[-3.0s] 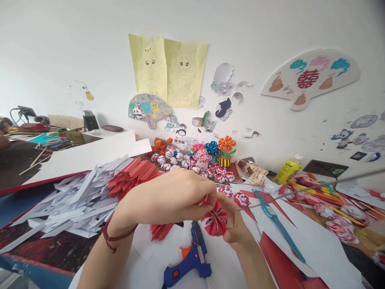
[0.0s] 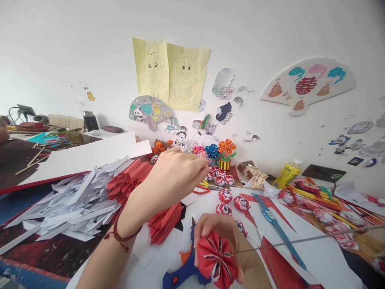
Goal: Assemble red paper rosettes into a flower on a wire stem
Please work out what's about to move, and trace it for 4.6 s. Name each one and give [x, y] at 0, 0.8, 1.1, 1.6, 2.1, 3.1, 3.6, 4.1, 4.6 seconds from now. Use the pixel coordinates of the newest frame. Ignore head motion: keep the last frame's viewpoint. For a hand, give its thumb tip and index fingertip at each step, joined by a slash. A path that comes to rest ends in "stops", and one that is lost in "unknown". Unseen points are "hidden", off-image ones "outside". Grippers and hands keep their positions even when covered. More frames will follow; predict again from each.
red and white paper flower on a wire stem: [217, 258] [208, 230] [206, 235] [207, 223] [222, 199] [234, 191] [233, 192] [232, 193] [223, 193]
left hand: [207, 165]/[192, 178] [206, 163]/[190, 173] [206, 164]/[191, 175] [206, 165]/[193, 175] [213, 188]/[211, 183] [239, 201]/[230, 185] [233, 203]/[239, 184] [235, 191]/[237, 177] [230, 168]/[228, 174]
right hand: outside/[202, 235] [224, 274]/[205, 213] [222, 280]/[204, 216] [218, 250]/[207, 207] [217, 209]/[229, 189] [224, 202]/[250, 184] [246, 191]/[225, 181] [243, 197]/[231, 182] [235, 198]/[223, 185]

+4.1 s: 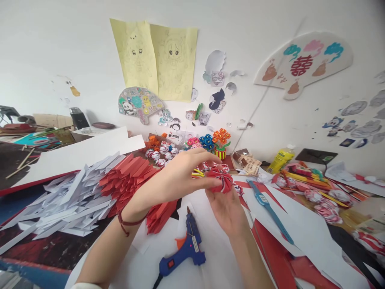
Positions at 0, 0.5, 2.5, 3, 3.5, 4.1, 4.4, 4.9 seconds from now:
red and white paper flower on a wire stem: [220, 181] [211, 182] hidden [206, 251] [217, 224] [220, 219] [219, 219] [216, 214]
left hand: [221, 180]/[224, 166] [216, 158]/[215, 164] [219, 233]/[211, 247] [213, 221]/[207, 238] [212, 205]/[213, 216] [210, 208]/[203, 221] [210, 204]/[200, 219] [208, 203]/[200, 216]
right hand: [231, 185]/[220, 171] [223, 187]/[213, 175] unknown

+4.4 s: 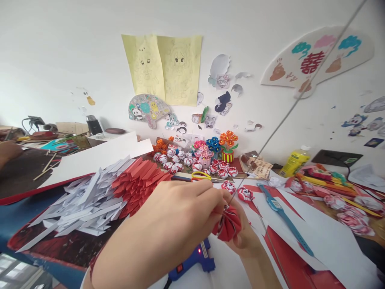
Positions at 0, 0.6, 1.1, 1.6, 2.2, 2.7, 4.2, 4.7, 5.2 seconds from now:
red and white paper flower on a wire stem: [228, 223] [225, 218] [223, 215] [223, 216] [223, 217] [226, 218] [203, 273] hidden hidden
left hand: [218, 208]/[208, 223] [216, 207]/[208, 220] [205, 198]/[200, 213] [180, 166]/[174, 175] [206, 182]/[208, 194] [214, 182]/[206, 199] [242, 250]/[241, 262] [240, 252]/[242, 262] [218, 183]/[222, 181]
right hand: [238, 243]/[214, 195] [240, 245]/[215, 195] [240, 244]/[216, 197] [243, 244]/[218, 198] [244, 245]/[218, 198] [246, 244]/[218, 198] unknown

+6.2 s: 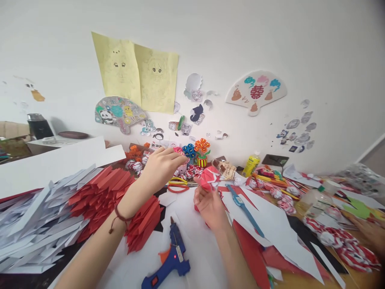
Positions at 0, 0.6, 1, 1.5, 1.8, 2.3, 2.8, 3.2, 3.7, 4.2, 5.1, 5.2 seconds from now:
red and white paper flower on a wire stem: [210, 178] [200, 132] [203, 133] [197, 135] [200, 138] [202, 135] [201, 134] [200, 132] [203, 133] stops
left hand: [181, 161]/[185, 162] [202, 166]/[206, 171] [202, 168]/[205, 174] [202, 169]/[202, 174] [200, 169]/[198, 175] [201, 169]/[199, 174] [200, 167]/[198, 177] [200, 166]/[201, 176] [203, 170]/[205, 170] [200, 168]/[202, 174] stops
right hand: [215, 182]/[202, 189] [206, 183]/[199, 183] [191, 194]/[186, 192] [192, 190]/[185, 194] [190, 191]/[188, 188] [190, 193]/[190, 196] [189, 195]/[191, 199] [190, 196]/[195, 200] [193, 195]/[193, 201] stops

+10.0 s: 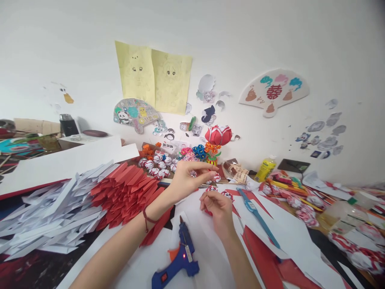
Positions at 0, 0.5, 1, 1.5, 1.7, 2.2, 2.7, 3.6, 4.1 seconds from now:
red and white paper flower on a wire stem: [218, 136] [224, 138] [226, 138] [223, 136] [219, 135] [225, 139] stops

